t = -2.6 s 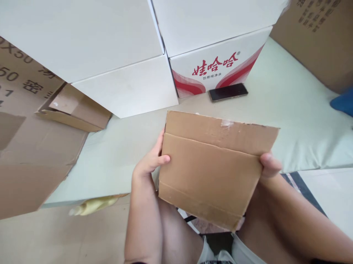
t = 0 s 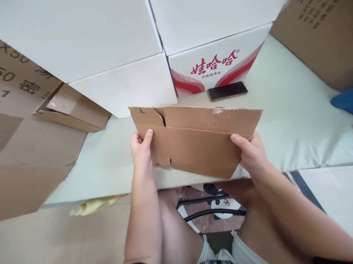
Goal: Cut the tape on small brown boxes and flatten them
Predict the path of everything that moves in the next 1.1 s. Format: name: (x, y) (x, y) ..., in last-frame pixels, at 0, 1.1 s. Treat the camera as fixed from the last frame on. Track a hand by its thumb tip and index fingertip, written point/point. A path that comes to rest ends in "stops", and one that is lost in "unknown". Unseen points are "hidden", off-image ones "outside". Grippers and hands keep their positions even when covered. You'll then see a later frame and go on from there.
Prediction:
small brown cardboard box: (194, 142) (187, 124)
left hand: (151, 128)/(146, 131) (136, 128)/(136, 130)

